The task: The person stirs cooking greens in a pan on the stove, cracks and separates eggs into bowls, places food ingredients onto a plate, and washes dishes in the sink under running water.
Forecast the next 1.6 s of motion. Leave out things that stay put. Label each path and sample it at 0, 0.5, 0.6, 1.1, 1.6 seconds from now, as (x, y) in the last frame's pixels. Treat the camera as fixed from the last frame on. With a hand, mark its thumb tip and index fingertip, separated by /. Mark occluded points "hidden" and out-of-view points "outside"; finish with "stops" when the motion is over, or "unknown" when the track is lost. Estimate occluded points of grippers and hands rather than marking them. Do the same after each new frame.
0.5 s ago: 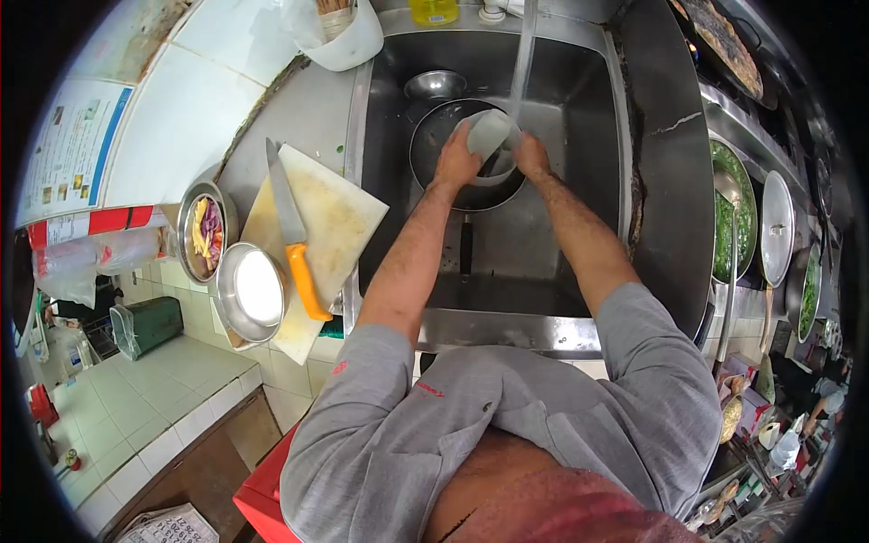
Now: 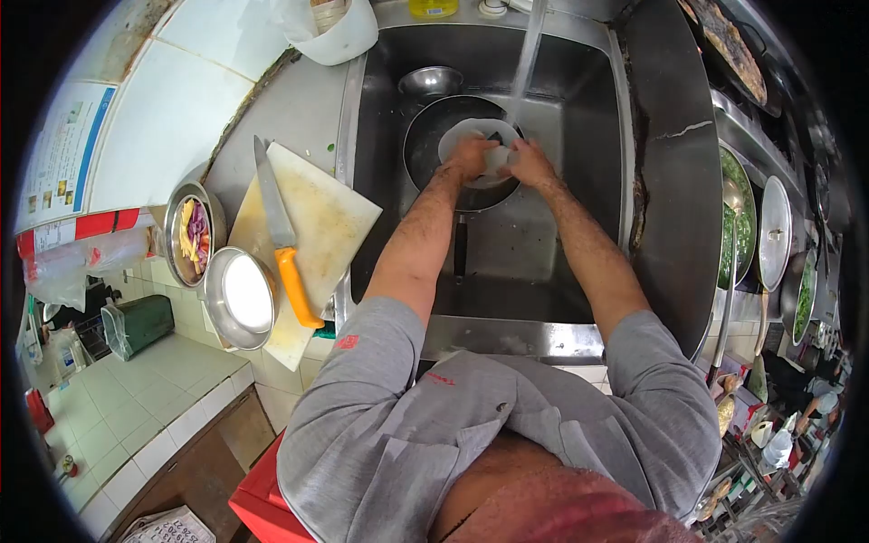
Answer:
left hand: (482, 162)/(495, 142) (481, 135)/(475, 127) (488, 137)/(476, 131) (493, 138)/(474, 121) (306, 96)/(264, 83)
right hand: (501, 173)/(512, 146) (492, 172)/(507, 149) (490, 174)/(505, 152) (482, 173)/(504, 150) (491, 159)/(512, 140)

